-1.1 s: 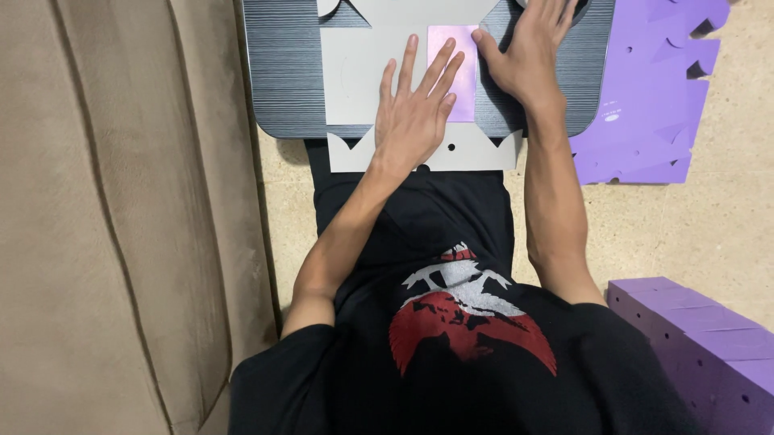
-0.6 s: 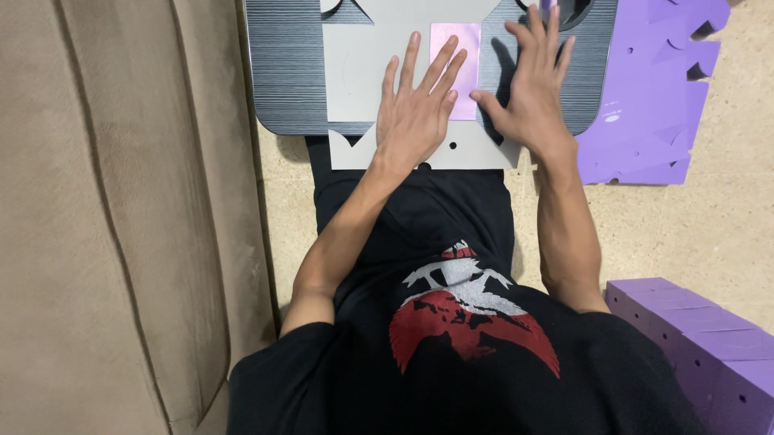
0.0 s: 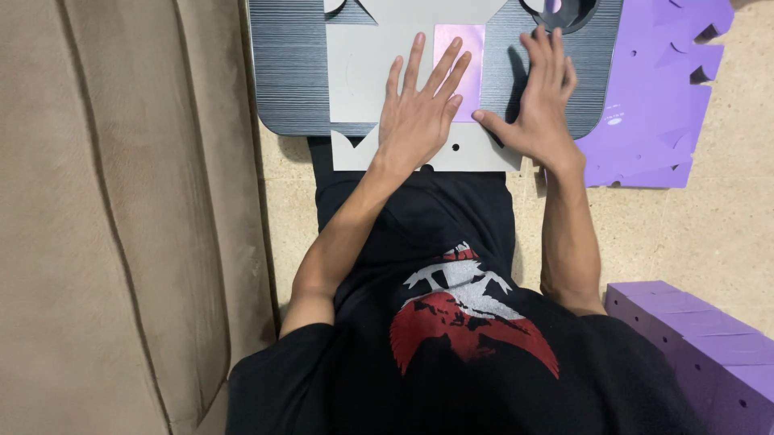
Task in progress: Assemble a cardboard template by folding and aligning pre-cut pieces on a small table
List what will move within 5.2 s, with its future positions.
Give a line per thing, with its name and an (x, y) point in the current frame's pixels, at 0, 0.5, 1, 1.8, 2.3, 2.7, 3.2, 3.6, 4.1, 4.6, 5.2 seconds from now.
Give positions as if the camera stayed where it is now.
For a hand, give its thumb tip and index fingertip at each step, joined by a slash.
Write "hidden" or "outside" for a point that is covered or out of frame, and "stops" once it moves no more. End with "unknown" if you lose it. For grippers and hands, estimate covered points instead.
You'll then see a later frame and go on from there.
left hand: (460, 95)/(467, 51) (461, 97)/(468, 51) (461, 94)/(468, 51) (459, 93)/(466, 49) (459, 96)/(466, 52) (460, 95)/(468, 50) (459, 92)/(467, 49) (459, 91)/(466, 48) (464, 94)/(458, 42) (419, 75)/(415, 15) (438, 80)/(436, 32)
right hand: (470, 109)/(525, 35) (487, 16)/outside (483, 26)/outside (466, 113)/(512, 31) (480, 56)/outside (482, 19)/outside (472, 58)/outside (465, 112)/(522, 34) (459, 140)/(478, 131) (414, 157)/(406, 118) (440, 116)/(459, 67)

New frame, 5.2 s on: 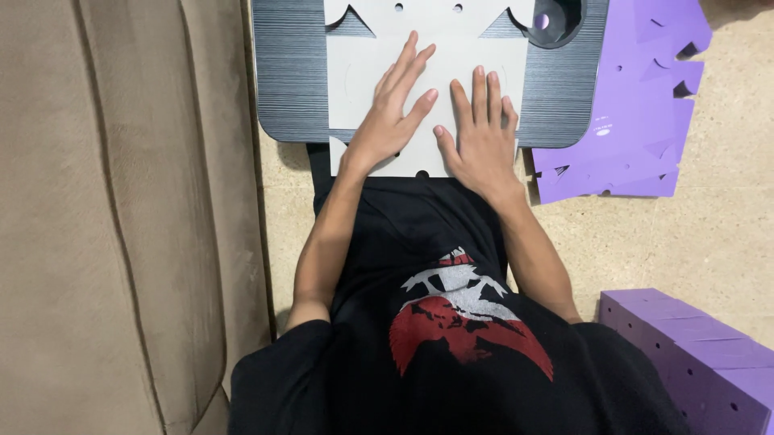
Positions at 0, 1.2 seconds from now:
left hand: (436, 92)/(434, 47) (348, 108)/(311, 73)

